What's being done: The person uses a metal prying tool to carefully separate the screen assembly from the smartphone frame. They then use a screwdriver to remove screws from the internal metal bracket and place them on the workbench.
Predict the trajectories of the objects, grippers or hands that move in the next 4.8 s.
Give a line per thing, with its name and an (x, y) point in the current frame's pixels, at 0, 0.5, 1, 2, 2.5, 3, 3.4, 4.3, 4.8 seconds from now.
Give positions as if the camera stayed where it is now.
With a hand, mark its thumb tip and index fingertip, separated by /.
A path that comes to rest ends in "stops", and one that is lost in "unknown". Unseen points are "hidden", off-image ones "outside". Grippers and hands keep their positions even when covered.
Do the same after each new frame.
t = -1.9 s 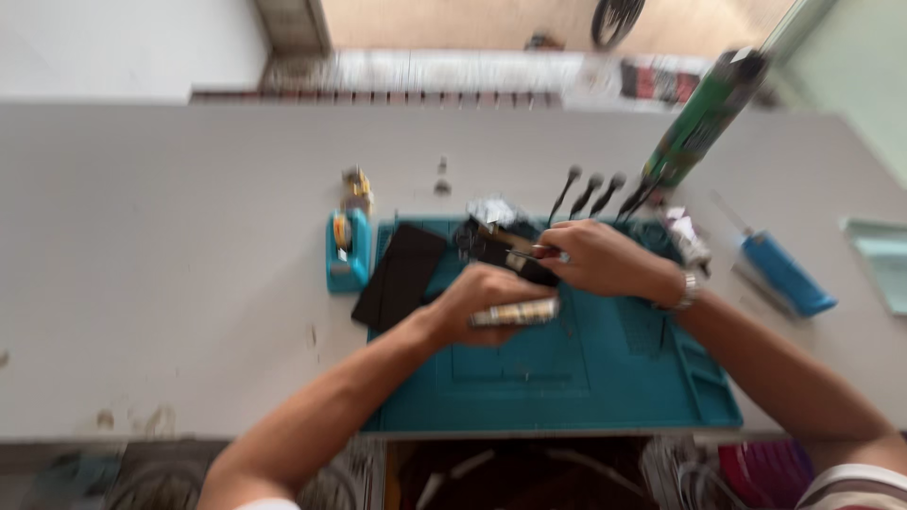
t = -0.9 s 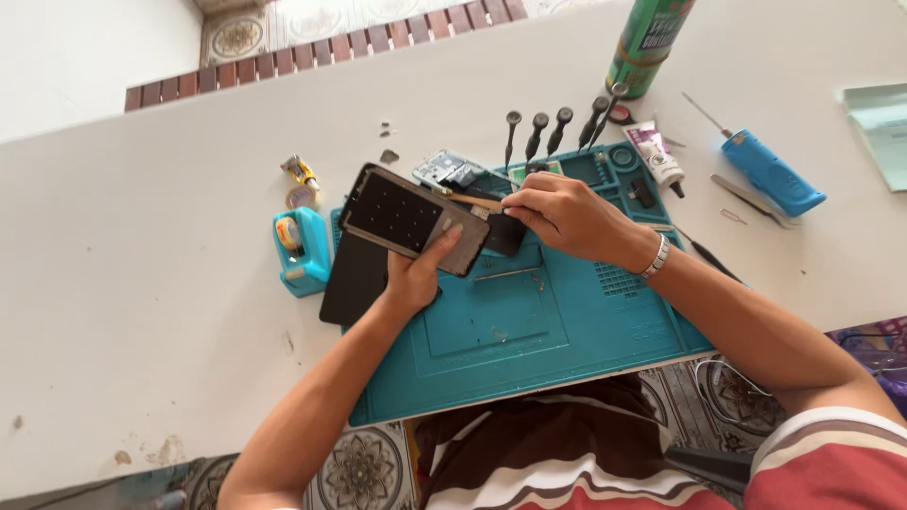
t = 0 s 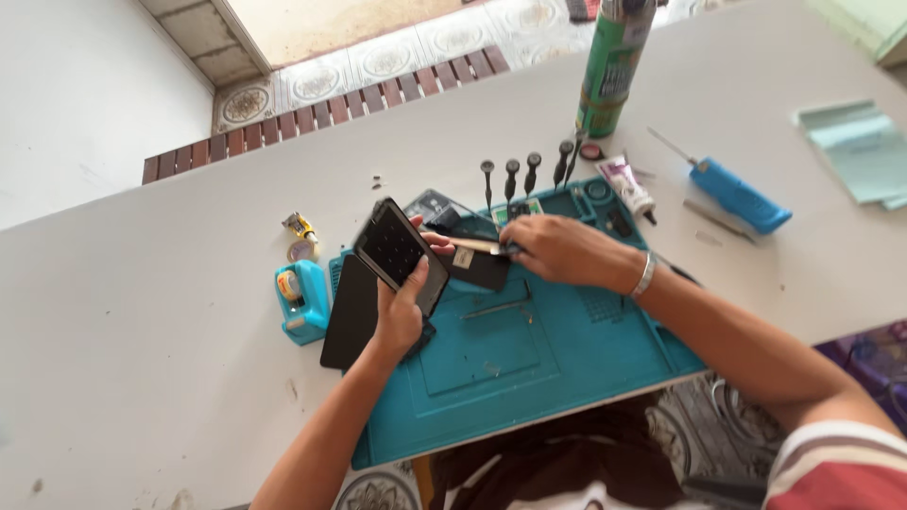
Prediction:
smartphone frame: (402, 256) (412, 261) (412, 257) (418, 273) (437, 289) (450, 286) stops
blue-handled metal prying tool: (507, 248) hidden hidden (501, 235) (494, 272) (541, 277) (535, 263) stops
left hand: (424, 256)/(421, 218) (357, 247)/(435, 223) (366, 242)/(429, 217) (376, 245)/(443, 227) (429, 264)/(463, 257) (460, 280)/(482, 258) (454, 272)/(483, 260) (428, 269)/(486, 262) (420, 254)/(485, 263)
right hand: (514, 255)/(508, 238) (493, 276)/(497, 232) (524, 291)/(544, 264) (509, 253)/(494, 231) (497, 275)/(490, 247) (501, 263)/(491, 252) (503, 254)/(490, 237) (504, 259)/(510, 261) (502, 264)/(505, 260)

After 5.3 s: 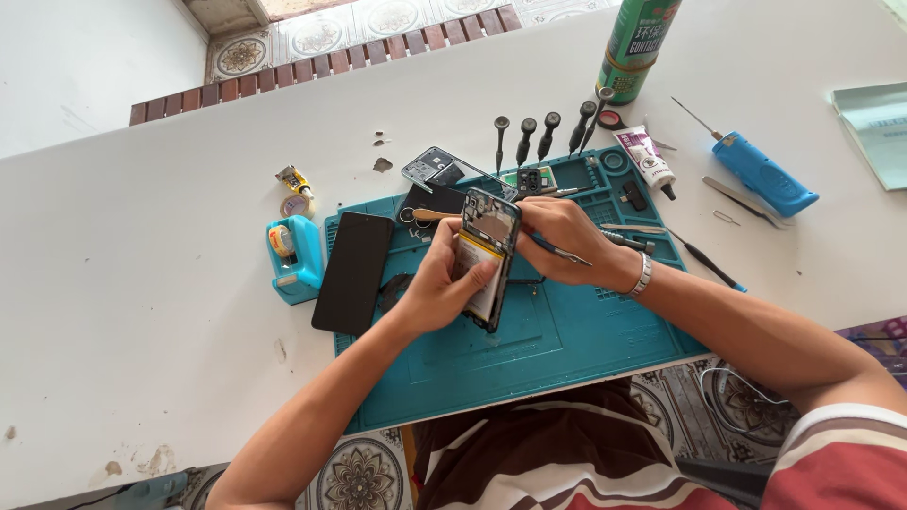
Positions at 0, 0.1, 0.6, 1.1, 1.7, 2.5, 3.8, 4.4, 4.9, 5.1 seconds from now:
smartphone frame: (485, 258) (486, 258) (424, 246) stops
blue-handled metal prying tool: (547, 245) (546, 246) (523, 265) (523, 271) (525, 271) (522, 269) (568, 228) (567, 214) stops
left hand: (491, 262)/(481, 234) (493, 264)/(481, 237) (424, 242)/(442, 214) (421, 234)/(441, 210) (422, 233)/(444, 207) (422, 229)/(445, 207) (419, 221)/(450, 208) stops
right hand: (514, 236)/(513, 230) (517, 237)/(516, 232) (498, 267)/(502, 263) (497, 276)/(514, 280) (503, 276)/(514, 279) (497, 274)/(511, 277) (564, 198)/(558, 190) (586, 131)/(597, 115) (580, 144)/(582, 132) (575, 157)/(583, 139)

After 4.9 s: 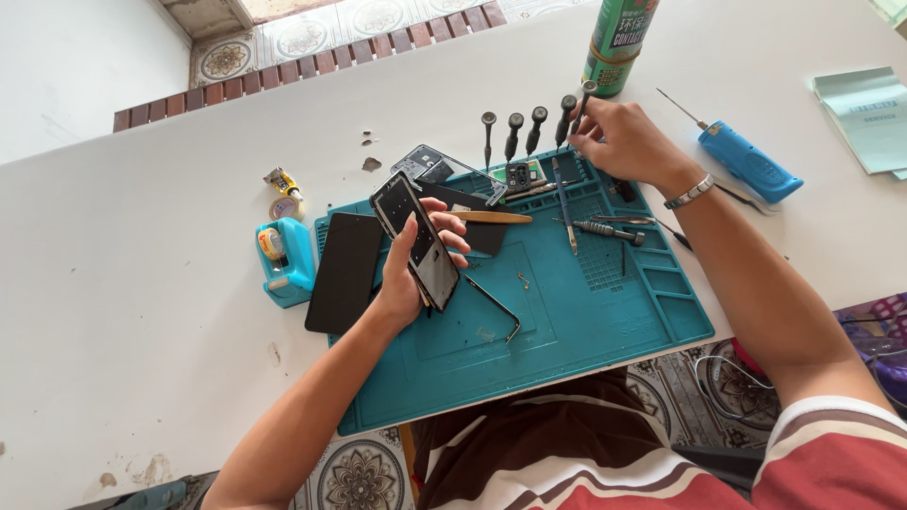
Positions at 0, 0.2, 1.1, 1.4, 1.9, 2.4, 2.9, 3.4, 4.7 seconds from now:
smartphone frame: (417, 241) (417, 241) (427, 253) (437, 256) (442, 257) (454, 265) (477, 285) stops
dark gray precision screwdriver: (608, 231) (608, 231) (609, 239) (564, 199) (567, 221) (538, 178) (522, 217) stops
left hand: (407, 216)/(442, 208) (407, 218)/(441, 207) (377, 219)/(463, 215) (389, 219)/(475, 224) (398, 221)/(482, 226) (408, 222)/(485, 215) (438, 238)/(516, 242) (440, 239)/(515, 243) (438, 238)/(509, 237)
right hand: (569, 138)/(570, 125) (564, 151)/(571, 133) (594, 250)/(600, 235) (554, 218)/(547, 207) (561, 245)/(557, 237) (531, 212)/(523, 172) (514, 233)/(526, 193) (512, 231)/(509, 205) (510, 231)/(517, 192)

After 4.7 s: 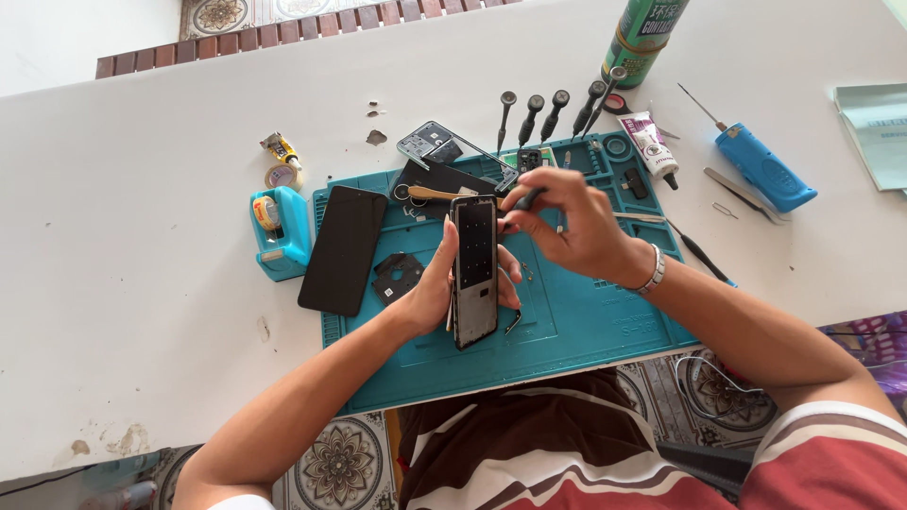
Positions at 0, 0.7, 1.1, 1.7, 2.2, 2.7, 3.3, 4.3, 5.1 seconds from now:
smartphone frame: (475, 271) (455, 257) (451, 259) (440, 255) (448, 255) (438, 251) (437, 252) (450, 259) (398, 235)
dark gray precision screwdriver: (524, 201) (515, 243) (501, 255) (496, 266) (499, 243) (484, 230) (467, 225) (483, 216) (487, 253)
left hand: (439, 221)/(510, 225) (429, 235)/(485, 210) (431, 252)/(481, 213) (451, 254)/(467, 212) (458, 252)/(475, 202) (438, 226)/(460, 205) (437, 226)/(462, 205) (460, 249)/(469, 208) (382, 218)/(406, 181)
right hand: (513, 219)/(525, 179) (498, 261)/(526, 233) (488, 277)/(501, 253) (488, 286)/(507, 270) (495, 263)/(529, 247) (487, 253)/(489, 227) (494, 253)/(470, 224) (493, 241)/(485, 203) (485, 268)/(471, 234)

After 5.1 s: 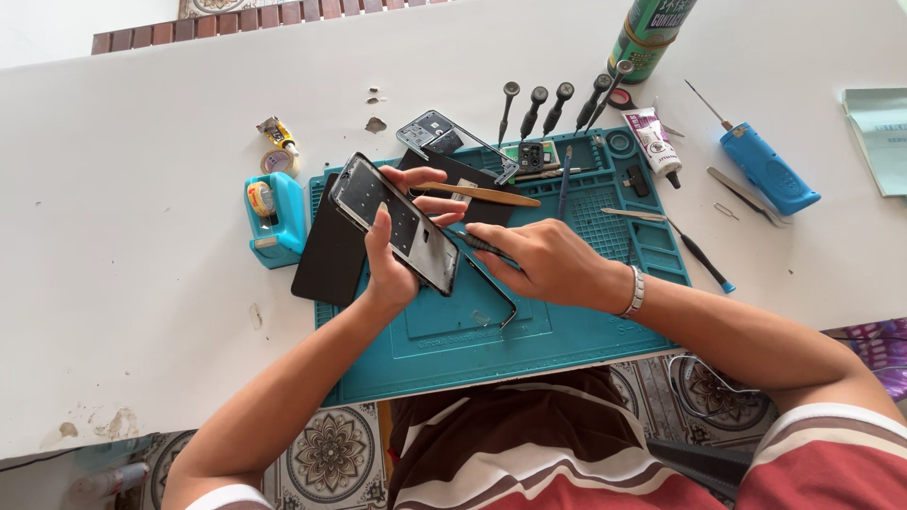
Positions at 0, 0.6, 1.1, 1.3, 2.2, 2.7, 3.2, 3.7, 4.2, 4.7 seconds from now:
smartphone frame: (395, 225) (431, 237) (462, 272) (462, 272) (460, 268) (443, 247) stops
dark gray precision screwdriver: (485, 246) (472, 221) (492, 227) (492, 229) (478, 236) (497, 303) (508, 286) (503, 289) (493, 300) (500, 293)
left hand: (379, 207)/(405, 170) (439, 227)/(451, 185) (427, 224)/(493, 255) (427, 220)/(497, 258) (421, 212)/(494, 247) (402, 193)/(475, 215) (409, 189)/(477, 214) (431, 214)/(478, 219) (435, 231)/(477, 223) (435, 212)/(476, 218)
right hand: (482, 261)/(470, 227) (489, 251)/(458, 204) (493, 245)/(476, 200) (492, 249)/(477, 203) (492, 260)/(471, 215) (481, 323)/(452, 311) (502, 306)/(479, 302) (489, 313)/(470, 306) (478, 325)/(459, 318) (485, 316)/(466, 309)

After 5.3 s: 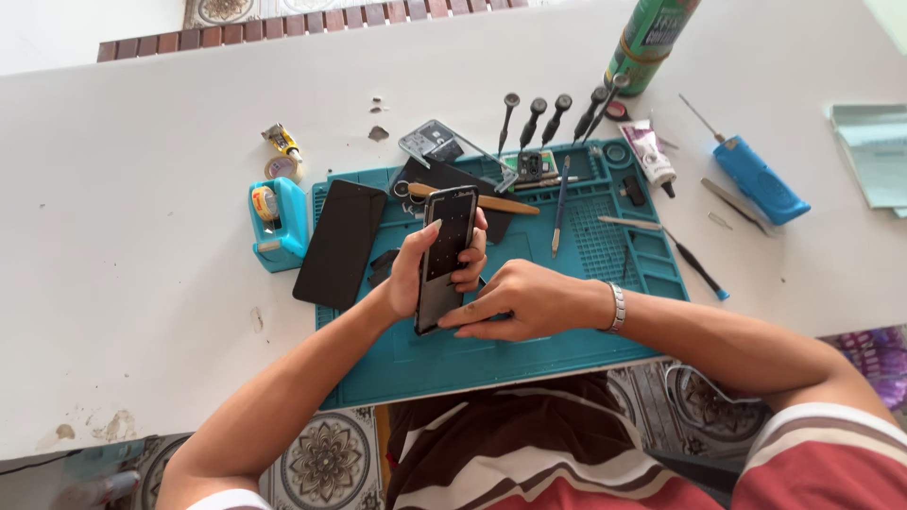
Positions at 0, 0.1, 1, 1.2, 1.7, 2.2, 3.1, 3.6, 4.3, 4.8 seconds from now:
dark gray precision screwdriver: (489, 317) (494, 311) (502, 297) (494, 317) (512, 293) (514, 285) (514, 286) (509, 287) (503, 305) (503, 302)
right hand: (473, 338)/(450, 328) (475, 336)/(455, 327) (486, 326)/(464, 315) (480, 340)/(456, 328) (503, 317)/(485, 310) (507, 309)/(487, 301) (506, 309)/(485, 302) (501, 310)/(482, 302) (491, 329)/(472, 319) (489, 325)/(471, 317)

